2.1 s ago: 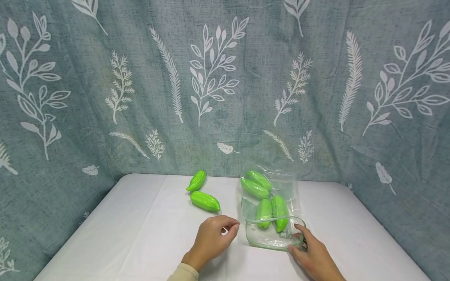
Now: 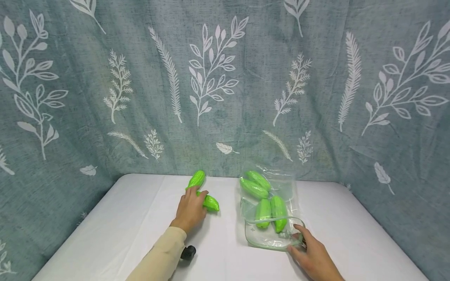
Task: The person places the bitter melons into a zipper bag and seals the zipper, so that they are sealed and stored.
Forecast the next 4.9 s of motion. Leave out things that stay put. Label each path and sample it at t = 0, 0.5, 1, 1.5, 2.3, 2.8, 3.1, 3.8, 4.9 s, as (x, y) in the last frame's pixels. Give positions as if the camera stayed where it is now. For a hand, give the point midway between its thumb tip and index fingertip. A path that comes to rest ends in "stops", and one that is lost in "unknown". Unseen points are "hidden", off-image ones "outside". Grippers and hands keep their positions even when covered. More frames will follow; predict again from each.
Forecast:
green bitter melon: (207, 201) (208, 201) (207, 202) (207, 202) (208, 203) (215, 204) (218, 207) (218, 210) (233, 213)
left hand: (211, 198) (210, 198) (209, 199) (209, 200) (212, 200) (215, 202) (216, 206) (216, 209) (235, 213)

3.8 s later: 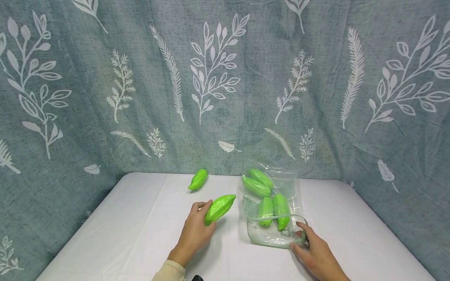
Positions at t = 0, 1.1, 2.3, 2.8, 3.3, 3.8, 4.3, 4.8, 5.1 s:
green bitter melon: (220, 208) (235, 211) (250, 219) (255, 224) (264, 242) (260, 244) (257, 241) (258, 238) (258, 236)
left hand: (218, 207) (237, 211) (251, 221) (254, 227) (261, 242) (261, 246) (260, 243) (264, 243) (266, 242)

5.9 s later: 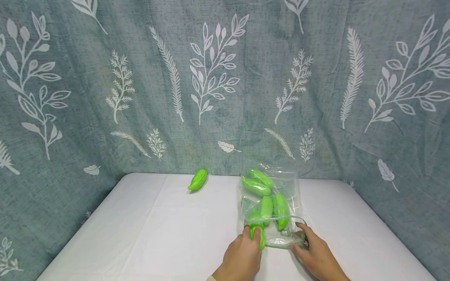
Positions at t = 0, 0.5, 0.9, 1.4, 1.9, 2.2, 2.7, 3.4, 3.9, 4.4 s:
green bitter melon: (257, 229) (255, 225) (254, 223) (254, 222) (254, 222) (254, 222) (254, 224) (253, 222) (251, 217) (251, 214)
left hand: (261, 235) (259, 233) (259, 230) (261, 235) (260, 234) (259, 233) (260, 239) (266, 249) (264, 245) (270, 248)

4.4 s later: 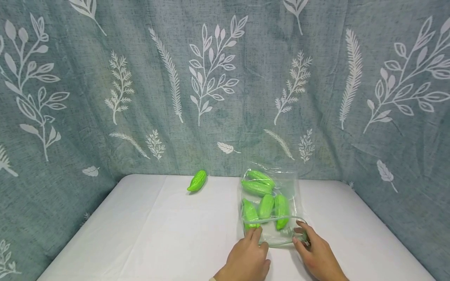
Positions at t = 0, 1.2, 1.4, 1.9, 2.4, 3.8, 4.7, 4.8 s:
left hand: (270, 249) (269, 245) (268, 245) (268, 243) (273, 243) (217, 209) (198, 191) (197, 191)

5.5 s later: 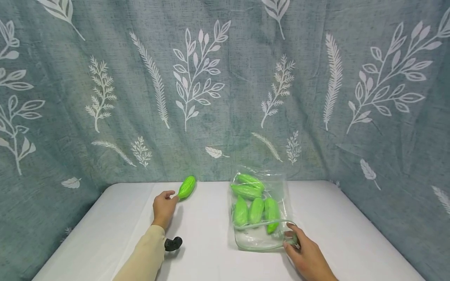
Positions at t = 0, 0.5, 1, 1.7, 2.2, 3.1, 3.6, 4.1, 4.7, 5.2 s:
left hand: (183, 192) (184, 191) (188, 189) (190, 189) (192, 189) (193, 189) (190, 188) (192, 188) (197, 190) (198, 189)

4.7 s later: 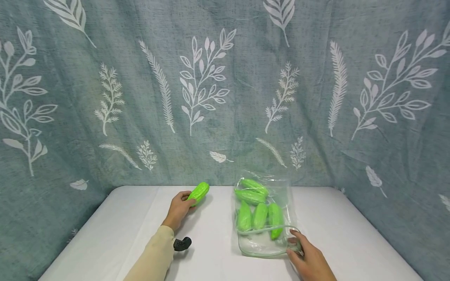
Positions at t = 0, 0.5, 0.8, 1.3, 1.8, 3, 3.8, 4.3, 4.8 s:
green bitter melon: (198, 194) (198, 196) (198, 198) (198, 197) (201, 198) (208, 206) (220, 215) (224, 219) (231, 226)
left hand: (201, 193) (202, 193) (201, 196) (203, 195) (205, 197) (212, 206) (223, 212) (226, 218) (231, 225)

